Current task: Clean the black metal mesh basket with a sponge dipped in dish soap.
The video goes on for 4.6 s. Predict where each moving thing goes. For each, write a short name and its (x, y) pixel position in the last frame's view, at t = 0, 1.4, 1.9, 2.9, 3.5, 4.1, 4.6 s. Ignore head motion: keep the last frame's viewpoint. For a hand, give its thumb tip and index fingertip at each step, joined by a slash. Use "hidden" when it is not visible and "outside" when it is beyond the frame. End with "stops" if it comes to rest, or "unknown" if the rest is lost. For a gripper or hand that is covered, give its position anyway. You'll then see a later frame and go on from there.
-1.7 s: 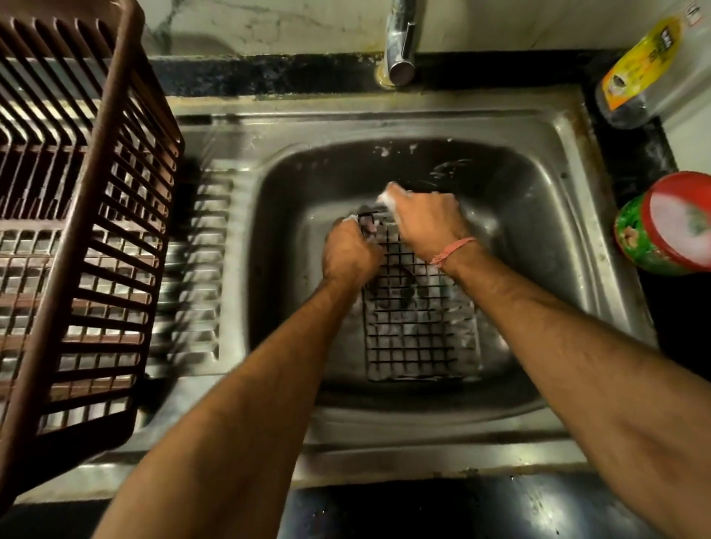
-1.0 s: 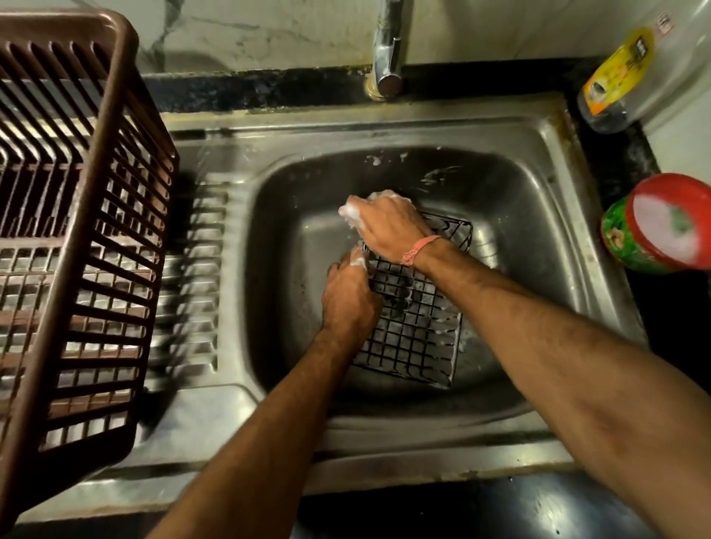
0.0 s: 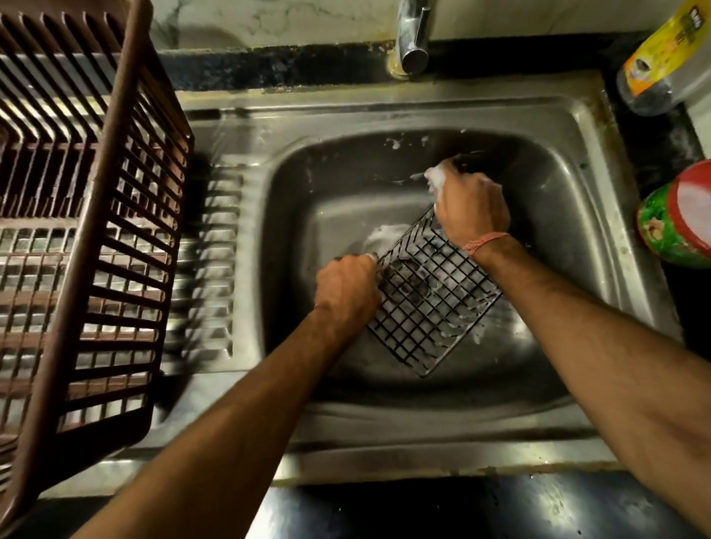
black wire mesh basket: (435, 287) (431, 254) (444, 259) (434, 280) (410, 289) stops
green soapy sponge: (435, 180) (419, 183) (345, 196) (433, 200) (396, 181) (385, 223) (376, 254)
left hand: (373, 272)/(368, 275) (350, 267)/(352, 272) (359, 263)/(352, 260) (388, 280)/(354, 268) (365, 273)/(351, 221) (363, 291)/(345, 233) (373, 283)/(356, 239)
right hand: (435, 180)/(437, 170) (417, 180)/(425, 186) (347, 199)/(352, 183) (456, 197)/(461, 182) (403, 185)/(399, 167) (395, 138)/(388, 191) (380, 267)/(376, 228)

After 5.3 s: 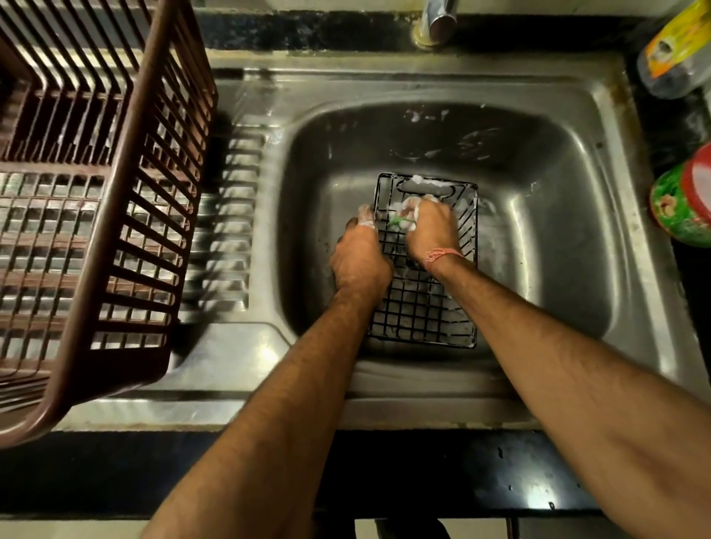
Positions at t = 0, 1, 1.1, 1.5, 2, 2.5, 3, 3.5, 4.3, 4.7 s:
black wire mesh basket: (424, 261) (426, 256) (426, 255) (430, 253) (429, 250) (429, 251) (431, 249) (425, 242) stops
green soapy sponge: (402, 219) (410, 250) (416, 224) (418, 236) (415, 263) (420, 258) (413, 257) (406, 242) (402, 279) (417, 293)
left hand: (374, 262)/(363, 205) (388, 261)/(369, 202) (380, 262)/(370, 202) (394, 259)/(384, 213) (391, 254)/(392, 215) (389, 254)/(391, 214) (397, 252)/(393, 214) (394, 245)/(375, 206) stops
right hand: (416, 222)/(402, 215) (417, 262)/(407, 262) (429, 236)/(415, 225) (423, 240)/(415, 229) (424, 258)/(417, 252) (422, 266)/(417, 240) (443, 278)/(413, 229) (404, 260)/(408, 219) (407, 286)/(399, 266) (417, 295)/(420, 284)

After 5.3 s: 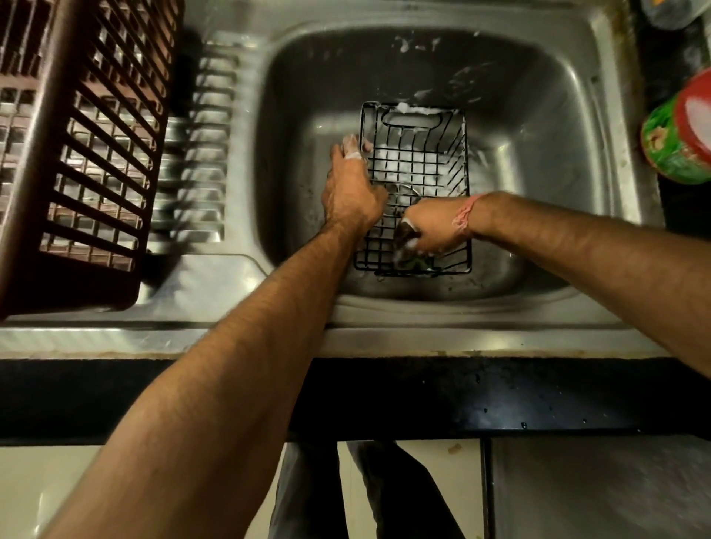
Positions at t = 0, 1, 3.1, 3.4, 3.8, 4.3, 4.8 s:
black wire mesh basket: (413, 188) (413, 188) (388, 190) (387, 182) (390, 188) (390, 189) (398, 182)
green soapy sponge: (408, 250) (406, 245) (444, 180) (438, 133) (412, 142) (375, 155) (382, 184)
left hand: (380, 192)/(355, 143) (380, 189)/(359, 147) (367, 124)/(362, 135) (367, 123)/(369, 133) (374, 115)/(349, 145) (328, 129)/(338, 145) (341, 146)/(370, 159)
right hand: (399, 255)/(409, 258) (422, 258)/(411, 255) (439, 168)/(432, 174) (432, 146)/(442, 124) (389, 116)/(392, 79) (378, 163)/(382, 114) (393, 193)/(358, 144)

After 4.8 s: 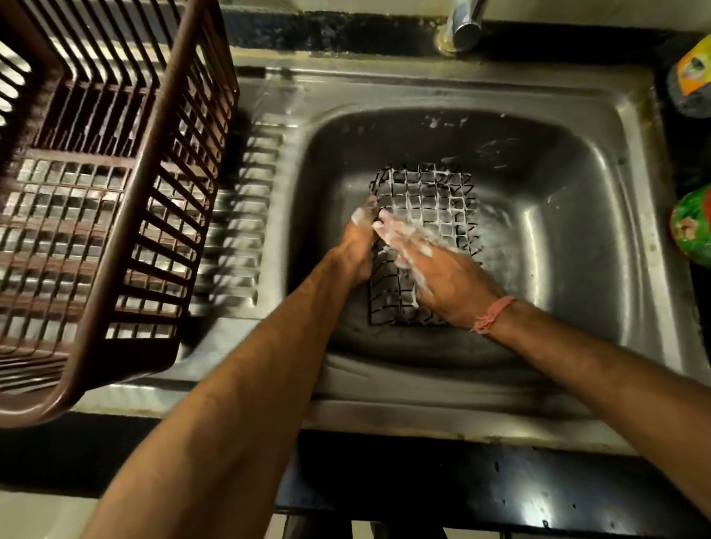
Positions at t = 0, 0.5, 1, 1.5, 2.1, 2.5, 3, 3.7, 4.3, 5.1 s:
black wire mesh basket: (422, 244) (420, 230) (449, 234) (454, 238) (458, 229) (454, 232) (451, 225) (451, 219) (475, 207) (432, 221)
green soapy sponge: (407, 253) (429, 234) (454, 214) (467, 194) (480, 207) (488, 267) (482, 283) (483, 283) (506, 263) (542, 233)
left hand: (369, 209)/(396, 221) (388, 168)/(407, 181) (431, 170)/(449, 182) (435, 164)/(449, 180) (444, 188)/(454, 199) (452, 203)/(440, 209) (450, 233)/(452, 236) (451, 244)/(472, 255) (507, 301)/(498, 282) (399, 228)/(384, 223)
right hand: (417, 261)/(386, 216) (452, 179)/(430, 140) (464, 228)/(432, 169) (479, 205)/(459, 173) (483, 204)/(474, 191) (482, 266)/(468, 252) (495, 292)/(474, 267) (482, 299)/(484, 267) (507, 243)/(501, 244) (526, 243)/(550, 203)

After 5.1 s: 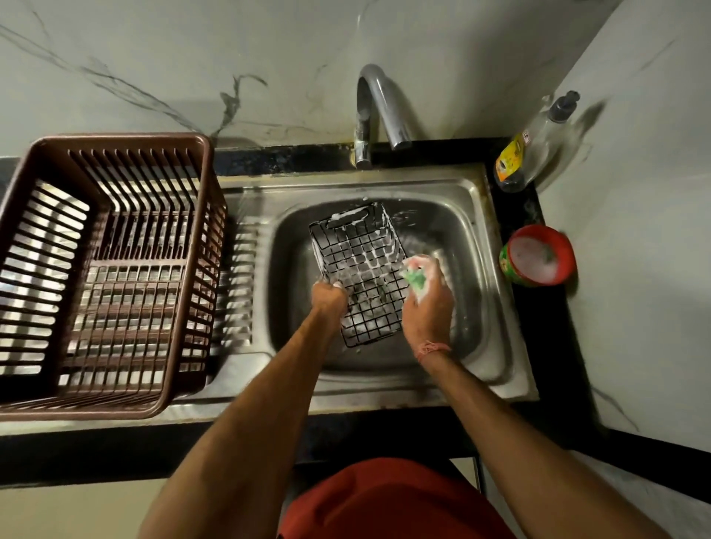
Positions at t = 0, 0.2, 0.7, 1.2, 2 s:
black wire mesh basket: (363, 272) (377, 284) (393, 271) (381, 267) (383, 279)
green soapy sponge: (417, 279) (380, 264) (373, 227) (355, 237) (348, 215)
left hand: (341, 280)/(333, 276) (345, 281)/(333, 270) (354, 257)/(349, 262) (340, 260)/(352, 268) (342, 268)/(339, 267)
right hand: (410, 286)/(417, 262) (377, 266)/(388, 244) (378, 238)/(379, 219) (371, 240)/(366, 234) (346, 225)/(349, 213)

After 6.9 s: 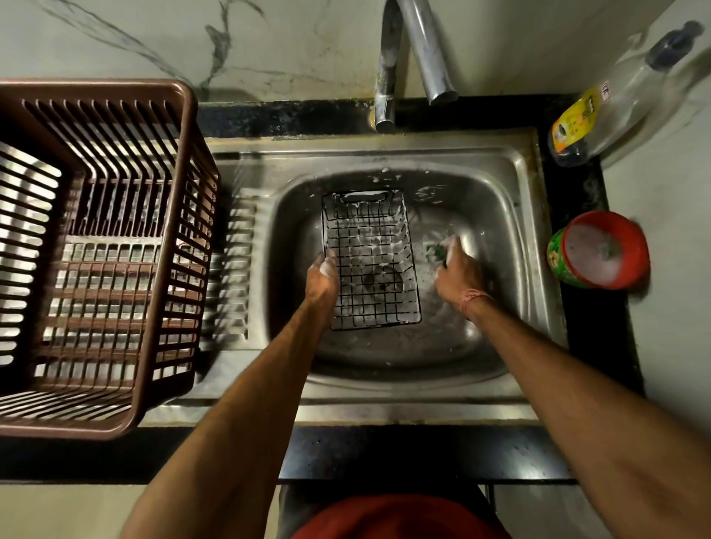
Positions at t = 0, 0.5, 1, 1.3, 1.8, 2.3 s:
black wire mesh basket: (371, 260) (393, 261) (386, 254) (389, 255) (381, 257) (383, 267)
green soapy sponge: (438, 253) (381, 229) (369, 287) (378, 242) (369, 291) (392, 261)
left hand: (295, 256)/(258, 246) (355, 257)/(353, 252) (347, 247)/(349, 248) (352, 251)/(347, 245) (342, 251)/(347, 249) (343, 255)/(351, 262)
right hand: (441, 267)/(443, 242) (395, 240)/(382, 231) (381, 290)/(373, 289) (385, 251)/(375, 240) (376, 305)/(365, 302) (396, 275)/(384, 255)

